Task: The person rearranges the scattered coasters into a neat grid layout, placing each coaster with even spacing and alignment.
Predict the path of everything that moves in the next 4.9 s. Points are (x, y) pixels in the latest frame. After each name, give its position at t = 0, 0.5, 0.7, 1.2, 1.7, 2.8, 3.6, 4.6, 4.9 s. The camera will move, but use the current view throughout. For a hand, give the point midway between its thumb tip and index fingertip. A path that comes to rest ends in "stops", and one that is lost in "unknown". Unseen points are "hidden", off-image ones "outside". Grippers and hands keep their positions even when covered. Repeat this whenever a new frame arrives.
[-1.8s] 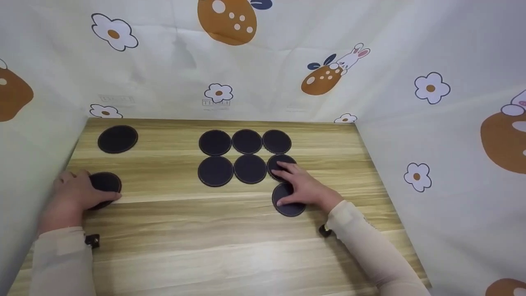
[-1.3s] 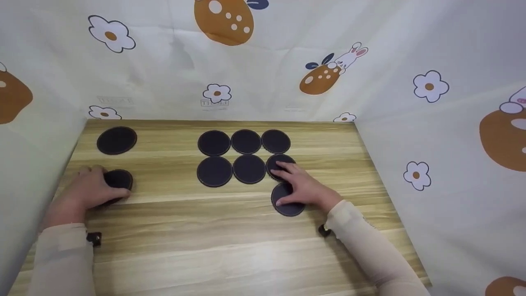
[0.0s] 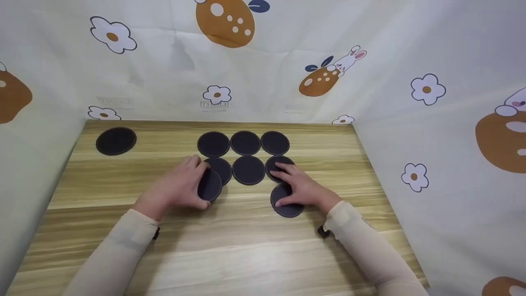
round black coaster: (204, 186) (228, 190) (235, 192) (247, 200) (252, 201) stops
left hand: (205, 188) (229, 194) (236, 195) (249, 202) (254, 204) (256, 205) (257, 205) (192, 152) (162, 142)

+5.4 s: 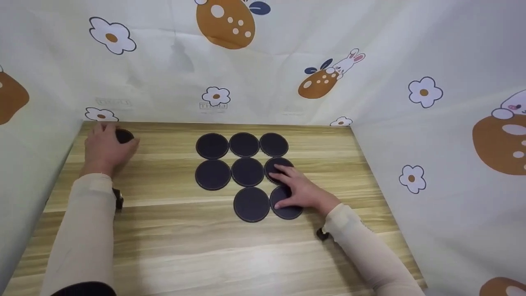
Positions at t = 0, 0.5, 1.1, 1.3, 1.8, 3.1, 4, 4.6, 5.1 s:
round black coaster: (114, 142) (114, 142) (115, 142) (116, 143) (120, 147) (156, 152) (186, 170) (200, 186) (211, 198)
left hand: (125, 132) (115, 137) (116, 143) (116, 145) (121, 153) (157, 155) (186, 174) (202, 189) (212, 200)

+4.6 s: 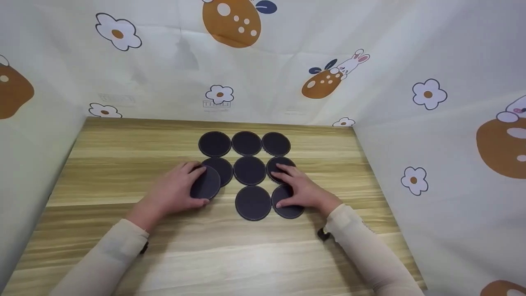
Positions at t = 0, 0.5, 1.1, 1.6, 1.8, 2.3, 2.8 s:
round black coaster: (203, 183) (213, 196) (217, 204) stops
left hand: (204, 186) (214, 198) (220, 207) (219, 209) stops

